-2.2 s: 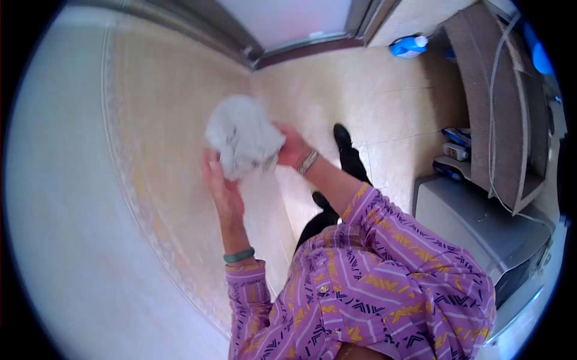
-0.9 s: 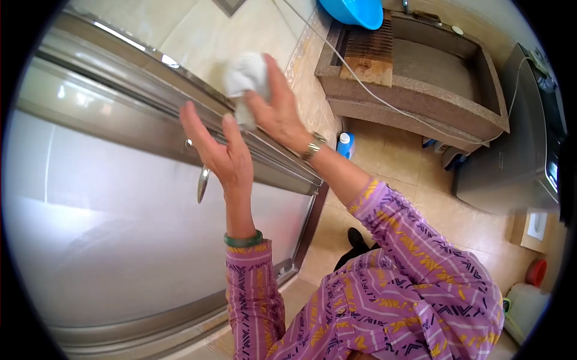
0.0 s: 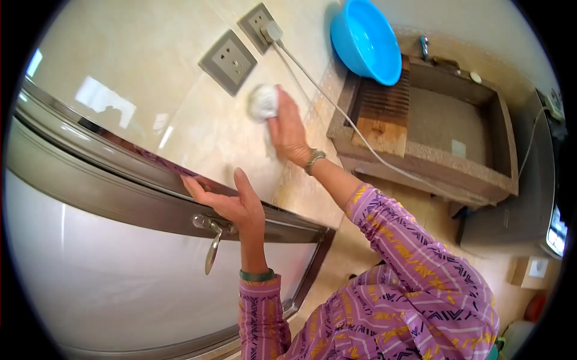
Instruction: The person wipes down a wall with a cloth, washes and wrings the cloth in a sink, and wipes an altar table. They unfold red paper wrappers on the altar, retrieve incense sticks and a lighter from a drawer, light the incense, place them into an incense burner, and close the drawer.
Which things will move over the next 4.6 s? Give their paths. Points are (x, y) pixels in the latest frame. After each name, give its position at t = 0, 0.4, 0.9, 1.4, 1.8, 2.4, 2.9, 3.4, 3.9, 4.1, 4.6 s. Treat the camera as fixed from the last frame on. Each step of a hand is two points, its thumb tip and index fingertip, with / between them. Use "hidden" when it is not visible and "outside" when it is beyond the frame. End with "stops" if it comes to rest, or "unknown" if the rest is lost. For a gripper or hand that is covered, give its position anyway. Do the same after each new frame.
white cleaning cloth: (263, 103) (178, 64) outside hidden outside hidden outside hidden outside outside outside
left hand: (235, 172)/(188, 175) (153, 159)/(105, 168) (87, 82)/(42, 96) (86, 85)/(38, 100) unknown
right hand: (270, 120)/(276, 92) (203, 74)/(186, 25) outside unknown

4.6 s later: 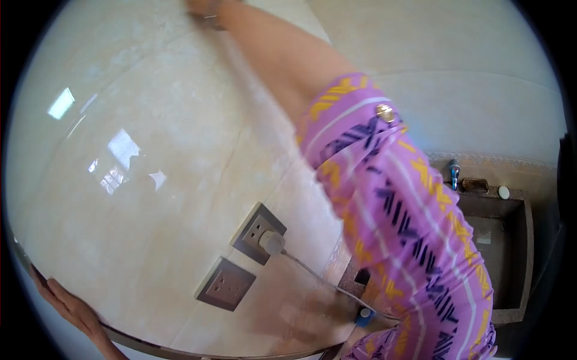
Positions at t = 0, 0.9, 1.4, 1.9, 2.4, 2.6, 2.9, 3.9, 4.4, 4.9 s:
white cleaning cloth: (219, 69) (234, 155) (341, 101) (305, 187) (314, 189) (315, 239) (282, 313) outside (320, 289) (129, 320)
left hand: (47, 279)/(32, 265) (46, 272)/(41, 265) (43, 277)/(38, 270) (42, 273)/(34, 264) (41, 268)/(30, 260) (47, 265)/(36, 263) unknown
right hand: outside (254, 178)/(235, 156) (337, 122)/(344, 98) (324, 195)/(316, 177) (321, 208)/(319, 187) (328, 246)/(319, 233) (305, 314)/(297, 304) outside (317, 296)/(329, 283) (158, 317)/(131, 298)

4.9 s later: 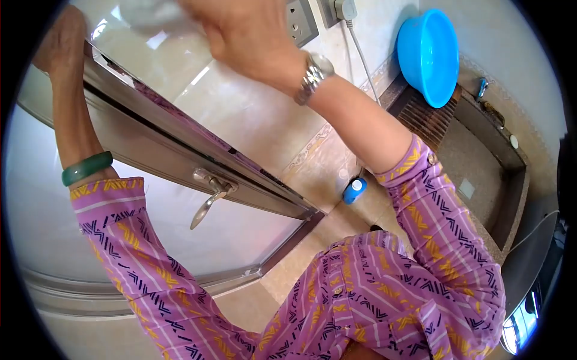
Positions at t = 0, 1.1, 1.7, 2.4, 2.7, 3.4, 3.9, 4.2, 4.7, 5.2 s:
white cleaning cloth: (149, 13) (357, 39) (348, 100) (349, 139) (339, 183) (344, 177) (335, 157) (413, 155) (403, 199) (378, 200)
right hand: (205, 6)/outside (361, 51)/(373, 33) (353, 99)/(350, 98) (340, 150)/(355, 139) (337, 185)/(338, 186) (336, 183)/(343, 183) (334, 183)/(347, 146) (409, 158)/(425, 153) (408, 204)/(427, 197) (391, 202)/(393, 189)

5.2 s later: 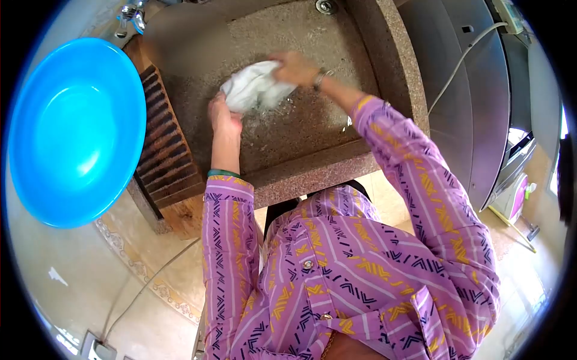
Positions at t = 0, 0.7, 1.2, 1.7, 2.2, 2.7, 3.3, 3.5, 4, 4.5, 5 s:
white cleaning cloth: (255, 86) (267, 68) (249, 68) (281, 45) (283, 43) (267, 45) (249, 58) (286, 38) (263, 53) (264, 84) (287, 80)
left hand: (222, 91)/(227, 88) (246, 65)/(251, 61) (248, 55)/(262, 50) (242, 63)/(248, 65) (242, 52)/(249, 51) (250, 51)/(257, 43) (242, 52)/(252, 43) (240, 53)/(232, 51) (241, 49)/(250, 42) (253, 57)/(265, 69) (247, 71)/(277, 60)
right hand: (272, 77)/(264, 58) (276, 51)/(287, 47) (231, 90)/(238, 75) (302, 46)/(309, 26) (299, 27)/(308, 15) (272, 39)/(279, 35) (248, 44)/(257, 38) (309, 26)/(321, 16) (265, 41)/(275, 30) (280, 102)/(268, 81) (293, 43)/(269, 46)

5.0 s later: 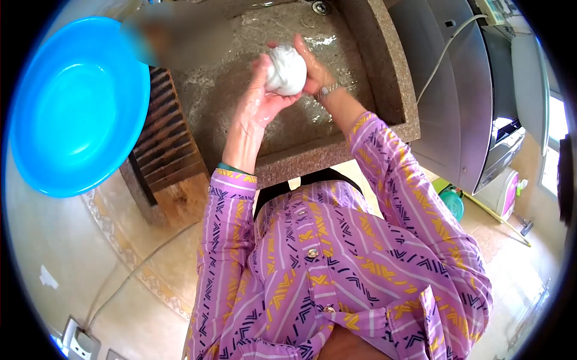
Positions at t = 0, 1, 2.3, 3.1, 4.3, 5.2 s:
white cleaning cloth: (284, 71) (289, 83) (282, 84) (278, 82) (276, 84) (287, 87)
left hand: (259, 56)/(276, 57) (282, 80)/(307, 80) (293, 93)/(297, 98) (262, 78)/(300, 92) (288, 92)/(295, 80) (305, 100)/(298, 106)
right hand: (288, 43)/(269, 49) (257, 41)/(246, 43) (269, 33)/(239, 45) (270, 30)/(227, 39) (249, 48)/(244, 53) (257, 36)/(252, 47)

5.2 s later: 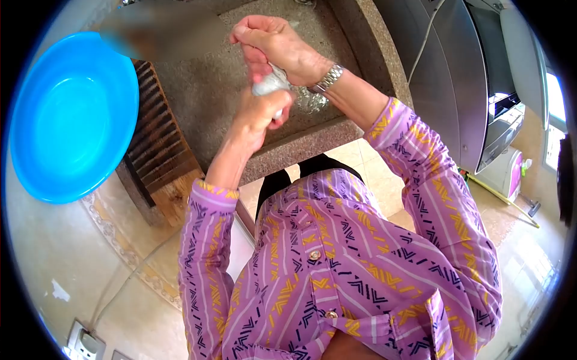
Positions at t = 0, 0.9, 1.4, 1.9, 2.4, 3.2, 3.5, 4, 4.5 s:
white cleaning cloth: (271, 83) (265, 100) (262, 110) (277, 246) (296, 269) (282, 270) (288, 276) (298, 285) (297, 288)
metal-framed frosted glass door: (239, 247) (239, 247) (239, 247) outside outside (305, 340) (340, 332) (373, 338) (377, 331)
left hand: (292, 95)/(286, 101) (264, 68)/(244, 56) (234, 211)/(197, 203) outside (204, 358)/(210, 343) (332, 355)/(329, 359) (356, 327)/(355, 334) (398, 337)/(396, 340) (421, 339)/(420, 341)
right hand: (234, 34)/(231, 46) (246, 12)/(250, 17) (234, 54)/(227, 63) (240, 238)/(243, 238) (268, 270)/(270, 270) (246, 283)/(251, 282) (253, 296)/(259, 295) (268, 310)/(272, 308) (273, 314)/(277, 311)

